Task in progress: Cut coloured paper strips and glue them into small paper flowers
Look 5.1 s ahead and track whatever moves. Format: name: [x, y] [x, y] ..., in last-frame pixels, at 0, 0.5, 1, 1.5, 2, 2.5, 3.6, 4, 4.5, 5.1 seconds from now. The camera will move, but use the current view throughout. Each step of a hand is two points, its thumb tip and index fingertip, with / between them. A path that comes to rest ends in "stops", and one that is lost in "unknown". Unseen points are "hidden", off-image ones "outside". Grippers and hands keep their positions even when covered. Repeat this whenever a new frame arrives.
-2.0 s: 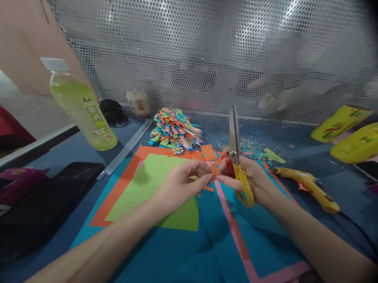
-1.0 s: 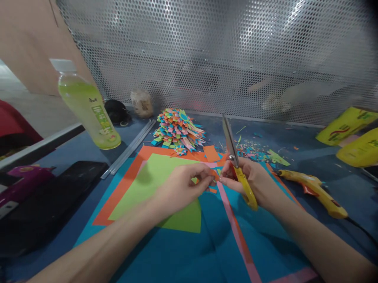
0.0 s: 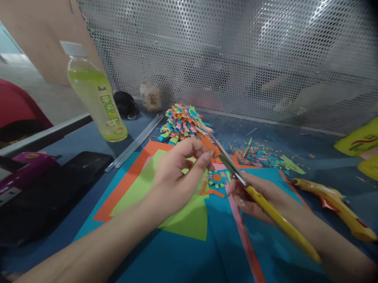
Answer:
yellow and red handled scissors: [245, 186] [245, 186] [246, 187] [245, 186] [245, 186] [245, 186] [242, 185] [241, 184] [240, 184] [247, 172]
right hand: [232, 201]/[231, 197] [233, 201]/[232, 198] [235, 203]/[231, 199] [234, 203]/[235, 204] [230, 202]/[238, 205] [230, 200]/[243, 205] [229, 200]/[242, 206] [225, 202]/[244, 205] [225, 195]/[247, 204] [230, 180]/[247, 191]

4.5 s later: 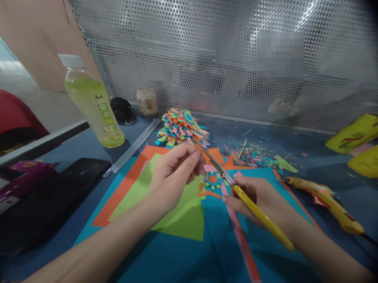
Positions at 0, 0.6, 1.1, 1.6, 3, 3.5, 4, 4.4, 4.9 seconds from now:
yellow and red handled scissors: [234, 186] [240, 173] [243, 161] [242, 162] [239, 163] [237, 166] [235, 167] [235, 169] [230, 176]
small orange paper strip: [200, 150] [203, 157] hidden hidden hidden hidden hidden hidden hidden
left hand: [200, 153]/[201, 167] [203, 158]/[205, 170] [184, 174]/[179, 182] [189, 164]/[204, 150] [209, 183]/[226, 171] [208, 185]/[225, 167] [207, 184]/[228, 171] [210, 183]/[224, 168] [207, 182]/[213, 172]
right hand: [220, 196]/[241, 204] [224, 182]/[241, 191] [240, 167]/[249, 172] [241, 166]/[247, 172] [236, 167]/[244, 173] [232, 171]/[240, 173] [232, 173]/[241, 176] [229, 175]/[241, 176] [223, 188]/[226, 180]

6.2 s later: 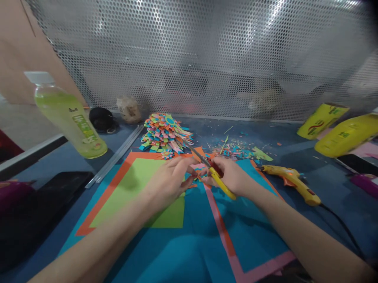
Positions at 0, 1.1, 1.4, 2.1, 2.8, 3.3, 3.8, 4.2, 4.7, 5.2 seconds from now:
yellow and red handled scissors: [211, 169] [210, 165] [210, 165] [241, 141] [234, 144] [233, 146] [208, 176] [210, 171] [212, 170] [214, 165]
small orange paper strip: hidden hidden hidden [205, 183] [205, 183] [205, 183] [203, 181] [201, 181] [199, 179] [201, 173]
left hand: [192, 175]/[197, 167] [198, 178]/[205, 166] [198, 179]/[204, 167] [194, 191]/[200, 174] [192, 195]/[204, 171] [190, 179]/[199, 162] [192, 177]/[195, 165] [194, 179]/[199, 162] [196, 184]/[200, 173] [195, 182]/[195, 154]
right hand: [198, 183]/[207, 173] [196, 181]/[206, 170] [198, 181]/[206, 172] [236, 143]/[237, 146] [233, 145]/[231, 147] [229, 147]/[230, 148] [199, 184]/[203, 175] [195, 184]/[206, 175] [197, 186]/[205, 176] [206, 174]/[210, 169]

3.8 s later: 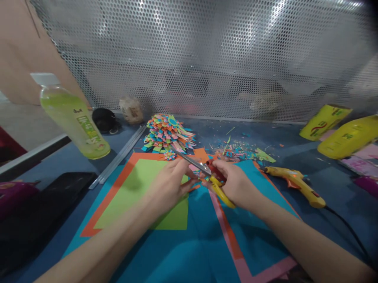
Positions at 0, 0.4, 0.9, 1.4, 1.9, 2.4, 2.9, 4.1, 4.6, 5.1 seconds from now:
yellow and red handled scissors: [211, 177] [214, 173] [215, 172] [218, 166] [240, 145] [229, 152] [227, 153] [223, 167] [224, 167] [217, 170]
small orange paper strip: [206, 183] [205, 182] [202, 181] [205, 175] [205, 175] [205, 175] [205, 175] [199, 170] [200, 171] [181, 156]
left hand: [196, 179]/[199, 166] [197, 180]/[202, 163] [199, 185]/[204, 174] [199, 184]/[198, 155] [194, 185]/[205, 164] [203, 184]/[220, 169] [205, 177]/[203, 155] [207, 177]/[199, 160] [207, 177]/[197, 160] [189, 160]/[179, 150]
right hand: [203, 185]/[207, 177] [199, 185]/[209, 176] [201, 188]/[208, 178] [209, 175]/[213, 170] [240, 149]/[238, 148] [230, 153]/[227, 151] [218, 159]/[225, 157] [206, 183]/[216, 172] stops

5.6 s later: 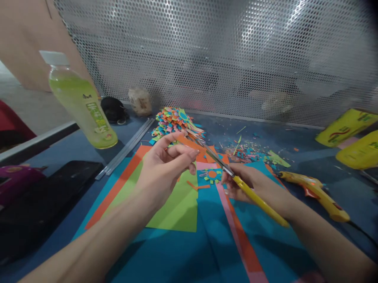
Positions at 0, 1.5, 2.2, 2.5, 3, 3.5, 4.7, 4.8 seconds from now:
right hand: [222, 193]/[224, 184] [222, 196]/[227, 191] [221, 195]/[231, 192] [222, 194]/[233, 191] [222, 193]/[228, 187] [221, 195]/[226, 186] [219, 193]/[225, 190] [220, 194]/[226, 190]

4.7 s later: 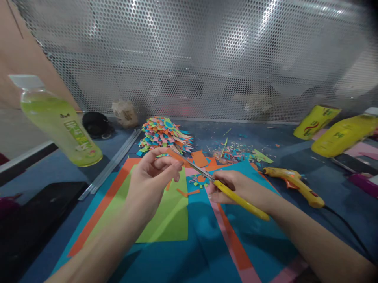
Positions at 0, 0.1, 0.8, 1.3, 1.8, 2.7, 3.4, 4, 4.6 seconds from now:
right hand: [206, 198]/[213, 194] [206, 199]/[214, 195] [207, 197]/[217, 193] [207, 198]/[223, 194] [207, 197]/[222, 195] [204, 200]/[218, 197] stops

